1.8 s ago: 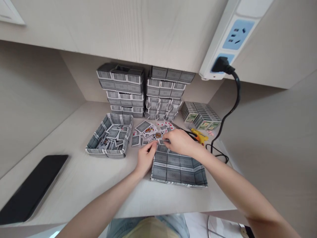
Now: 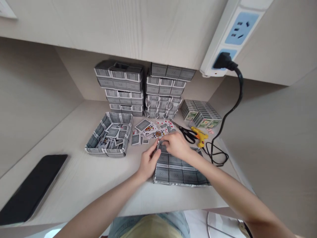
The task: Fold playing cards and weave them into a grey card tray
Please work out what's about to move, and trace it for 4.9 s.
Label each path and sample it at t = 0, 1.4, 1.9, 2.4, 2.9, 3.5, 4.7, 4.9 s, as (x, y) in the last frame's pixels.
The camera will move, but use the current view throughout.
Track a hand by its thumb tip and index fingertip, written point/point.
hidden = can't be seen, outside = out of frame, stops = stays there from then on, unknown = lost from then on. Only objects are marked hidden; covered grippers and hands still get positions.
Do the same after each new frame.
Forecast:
grey woven card tray: (180, 168) (178, 163) (178, 162) (178, 162) (178, 163) (178, 163) (177, 165) (173, 162)
left hand: (160, 150)/(160, 141) (157, 149)/(156, 136) (157, 149)/(155, 136) (157, 149)/(157, 138) (157, 149)/(156, 137) (157, 148)/(157, 137) (159, 146)/(164, 142) (161, 143)/(164, 142)
right hand: (165, 143)/(161, 143) (162, 141)/(159, 141) (162, 139)/(159, 140) (165, 141)/(165, 142) (164, 141)/(164, 143) (164, 143)/(164, 145) (169, 145)/(168, 146) (165, 143)/(164, 143)

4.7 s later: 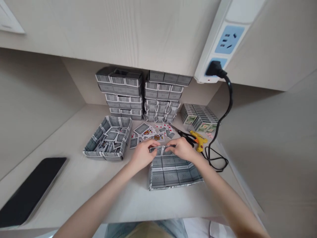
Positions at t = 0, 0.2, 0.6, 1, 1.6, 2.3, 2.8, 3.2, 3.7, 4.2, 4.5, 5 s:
grey woven card tray: (174, 170) (170, 167) (169, 165) (168, 163) (170, 164) stops
folded grey card strip: (160, 149) (162, 145) (163, 143) (162, 143) (161, 141) stops
left hand: (156, 150)/(161, 147) (158, 147)/(162, 146) (158, 143)/(164, 144) (161, 140)/(165, 141) (156, 138)/(160, 140) (160, 140)/(163, 142) (158, 139)/(161, 141) (160, 141)/(161, 141) (158, 141)/(160, 143) (158, 141)/(160, 143) stops
right hand: (166, 149)/(166, 150) (162, 147)/(162, 147) (161, 149)/(166, 147) (159, 147)/(165, 147) (162, 144)/(168, 145) (163, 144)/(165, 143) (162, 144)/(168, 145) (163, 144)/(169, 145) (163, 144)/(169, 145) stops

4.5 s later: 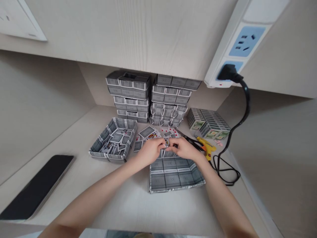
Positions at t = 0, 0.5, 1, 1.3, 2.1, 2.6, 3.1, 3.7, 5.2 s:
grey woven card tray: (175, 172) (176, 172) (175, 174) (175, 173) (173, 173) (173, 174) (173, 174) (173, 176) (171, 178)
folded grey card strip: (167, 143) (167, 144) (167, 147) (165, 148) (163, 151) (165, 149) (166, 149) (166, 150) hidden
left hand: (163, 146)/(165, 148) (162, 147)/(165, 150) (164, 148)/(167, 149) (163, 152)/(164, 150) (159, 153)/(157, 157) (164, 152)/(164, 151) (163, 150)/(164, 153) (164, 152)/(164, 153) (164, 153)/(164, 155)
right hand: (168, 149)/(174, 151) (170, 149)/(172, 150) (170, 149)/(172, 151) (170, 150)/(172, 151) (169, 151)/(169, 155) (170, 151)/(168, 152) (172, 151)/(170, 153) (172, 151)/(170, 153) (179, 155)/(177, 157)

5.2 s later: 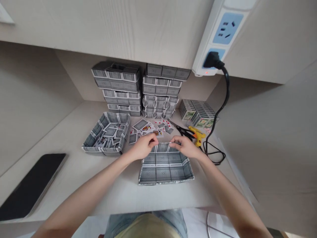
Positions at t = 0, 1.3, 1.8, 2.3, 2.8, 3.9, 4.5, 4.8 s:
grey woven card tray: (165, 165) (167, 167) (171, 166) (172, 166) (171, 166) (172, 166) (160, 157) (160, 156)
left hand: (158, 143)/(158, 145) (146, 146)/(155, 146) (141, 146)/(142, 140) (131, 142)/(139, 132) (141, 147)/(147, 143) (146, 145)/(149, 135) (151, 143)/(154, 140) (148, 140)/(151, 138)
right hand: (172, 143)/(171, 146) (184, 153)/(179, 149) (187, 152)/(181, 147) (187, 152)/(180, 144) (186, 149)/(181, 146) (192, 154)/(188, 143) (174, 139)/(170, 134) (173, 136)/(169, 132)

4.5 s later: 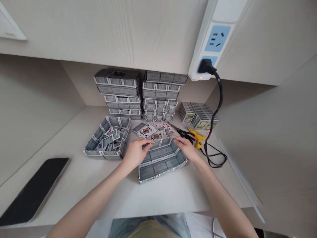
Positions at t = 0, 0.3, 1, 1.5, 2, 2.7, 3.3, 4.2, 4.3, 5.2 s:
grey woven card tray: (161, 159) (160, 159) (163, 165) (165, 163) (168, 166) (161, 164) (160, 166) (160, 171) (160, 173) (157, 181)
face playing card: (146, 131) (146, 131) (146, 131) (146, 131) (146, 131) (146, 131) (146, 131) (146, 131) (146, 131) (155, 130)
left hand: (151, 145)/(154, 143) (149, 143)/(151, 141) (153, 135)/(158, 135) (151, 136)/(157, 136) (150, 138)/(157, 139) (149, 136)/(155, 136) (151, 140)/(155, 138) (147, 139)/(154, 142) (146, 136)/(153, 137) (153, 137)/(159, 133)
right hand: (174, 141)/(170, 136) (173, 138)/(169, 135) (177, 136)/(171, 138) (177, 132)/(167, 135) (176, 137)/(168, 138) (172, 137)/(166, 139) (171, 137)/(163, 138) (173, 138)/(163, 142) (173, 137)/(164, 142) (165, 132)/(162, 132)

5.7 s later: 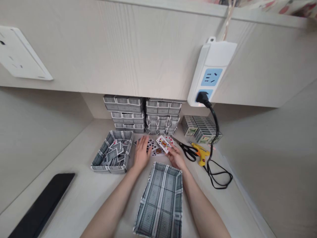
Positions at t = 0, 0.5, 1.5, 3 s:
face playing card: (163, 143) (163, 145) (160, 151) (163, 148)
grey-backed playing card: (144, 142) (146, 143) (158, 147) (158, 151)
left hand: (152, 149)/(150, 138) (146, 147)/(144, 141) (154, 151)/(152, 145) (159, 153)/(159, 150)
right hand: (169, 149)/(168, 144) (167, 150)/(167, 148) (161, 154)/(164, 147) (163, 154)/(164, 151)

